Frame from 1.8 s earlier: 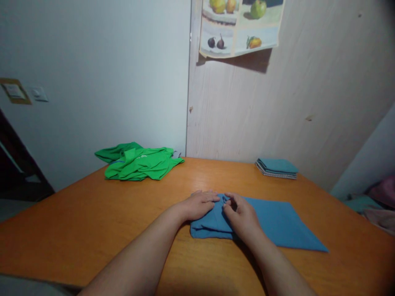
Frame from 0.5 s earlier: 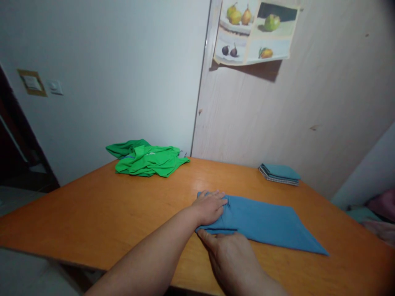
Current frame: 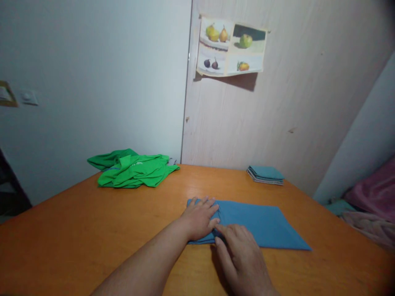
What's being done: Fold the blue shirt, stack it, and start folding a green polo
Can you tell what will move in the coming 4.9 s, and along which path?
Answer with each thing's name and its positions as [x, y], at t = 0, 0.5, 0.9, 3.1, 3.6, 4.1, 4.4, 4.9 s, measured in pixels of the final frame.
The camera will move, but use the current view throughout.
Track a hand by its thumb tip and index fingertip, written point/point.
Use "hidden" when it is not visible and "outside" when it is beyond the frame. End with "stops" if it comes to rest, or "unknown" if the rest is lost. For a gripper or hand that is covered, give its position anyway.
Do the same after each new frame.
blue shirt: [246, 224] [244, 223] [244, 223] [237, 222] [236, 222] [227, 222] stops
right hand: [220, 243]/[213, 234] [222, 247]/[217, 242] [222, 248]/[216, 242] [274, 218]/[277, 220] [263, 207]/[268, 205] [242, 216]/[239, 210] [233, 204]/[236, 208] [244, 202]/[239, 199]

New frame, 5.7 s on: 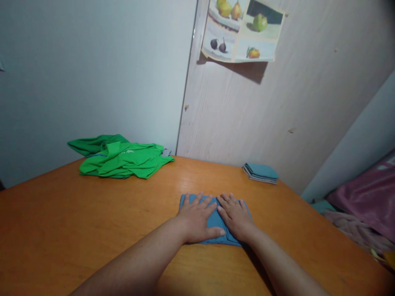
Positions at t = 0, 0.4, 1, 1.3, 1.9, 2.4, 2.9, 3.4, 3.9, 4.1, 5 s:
blue shirt: [215, 220] [215, 220] [215, 220] [216, 220] [216, 220] [220, 218] [221, 219] [221, 219] [220, 217] [221, 216] [195, 218]
left hand: [226, 234]/[220, 205] [226, 233]/[218, 203] [222, 229]/[215, 201] [218, 218]/[217, 204] [220, 225]/[218, 209] [220, 225]/[222, 206] [221, 225]/[223, 215] [221, 225]/[223, 215] [221, 226]/[224, 216] [221, 226]/[223, 215] [194, 179]/[200, 182]
right hand: [219, 209]/[217, 198] [216, 210]/[217, 197] [217, 210]/[217, 197] [231, 199]/[229, 191] [218, 213]/[217, 200] [252, 204]/[255, 210] [246, 209]/[254, 223] [247, 212]/[251, 216] [243, 199]/[248, 202] [236, 197]/[238, 197] [196, 209]/[195, 203]

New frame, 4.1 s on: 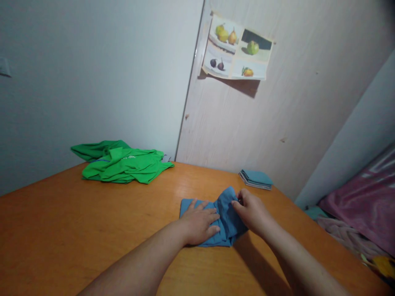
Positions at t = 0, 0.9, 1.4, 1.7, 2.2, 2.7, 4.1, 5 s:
blue shirt: [220, 220] [195, 223] [202, 223] [207, 223] [216, 227] [212, 221] stops
left hand: [221, 230]/[222, 220] [195, 185]/[200, 188] [201, 201]/[200, 199] [194, 201]/[192, 203] [210, 224]/[218, 207] [206, 212]/[217, 207] [202, 194]/[203, 187] [203, 200]/[202, 199]
right hand: [234, 202]/[236, 202] [197, 213]/[195, 208] [217, 229]/[217, 215] [228, 232]/[225, 212] [236, 234]/[232, 239] [221, 253]/[215, 240] unknown

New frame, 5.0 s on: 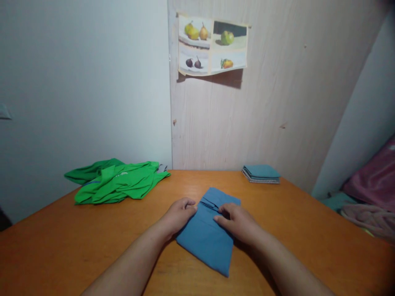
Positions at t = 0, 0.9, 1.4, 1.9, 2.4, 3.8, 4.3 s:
blue shirt: [210, 229] [211, 234] [210, 235] [209, 236] [208, 238] [212, 239] [218, 237]
left hand: [198, 209]/[198, 207] [200, 219]/[196, 213] [199, 221]/[197, 208] [204, 223]/[207, 214] [201, 223]/[208, 219] [207, 226]/[208, 227] [215, 237]/[216, 237]
right hand: [216, 217]/[220, 217] [210, 225]/[215, 217] [211, 223]/[214, 224] [209, 217]/[213, 218] [212, 249]/[209, 241] [219, 238]/[220, 232] [233, 197]/[237, 205]

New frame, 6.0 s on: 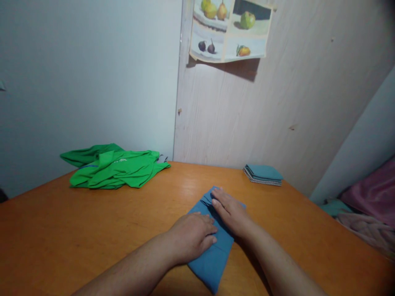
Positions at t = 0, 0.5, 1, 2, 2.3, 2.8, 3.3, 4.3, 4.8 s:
blue shirt: [216, 233] [216, 231] [216, 231] [204, 243] [202, 245] [208, 249] [211, 241] [207, 243] [205, 244]
left hand: [216, 242]/[221, 236] [216, 242]/[221, 235] [216, 243]/[221, 235] [181, 183]/[195, 194] [194, 186]/[196, 189] [200, 270]/[222, 256] [209, 237]/[221, 229] [200, 266]/[219, 251] [204, 283]/[219, 259]
right hand: [214, 203]/[211, 195] [232, 193]/[230, 191] unknown

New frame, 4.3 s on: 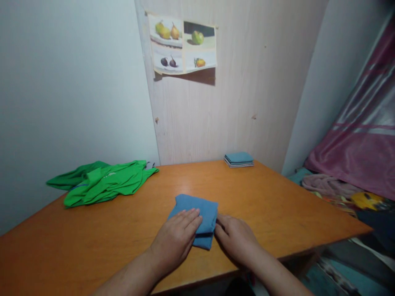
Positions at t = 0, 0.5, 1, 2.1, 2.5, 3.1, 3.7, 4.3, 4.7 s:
blue shirt: [195, 220] [193, 221] [191, 220] [187, 220] [196, 222] stops
left hand: [192, 235]/[204, 221] [196, 245]/[205, 228] [184, 230]/[190, 229] [163, 224]/[171, 218] [197, 201]/[197, 189] [198, 216]/[192, 196] [201, 231]/[194, 196] [203, 238]/[196, 197] [205, 240]/[200, 198]
right hand: [216, 224]/[212, 226] [220, 218]/[214, 216] [208, 225]/[206, 226] [191, 229]/[190, 228] [225, 209]/[222, 208] [214, 213]/[220, 218] [211, 209]/[211, 209] [214, 207]/[218, 212] [212, 213]/[215, 216]

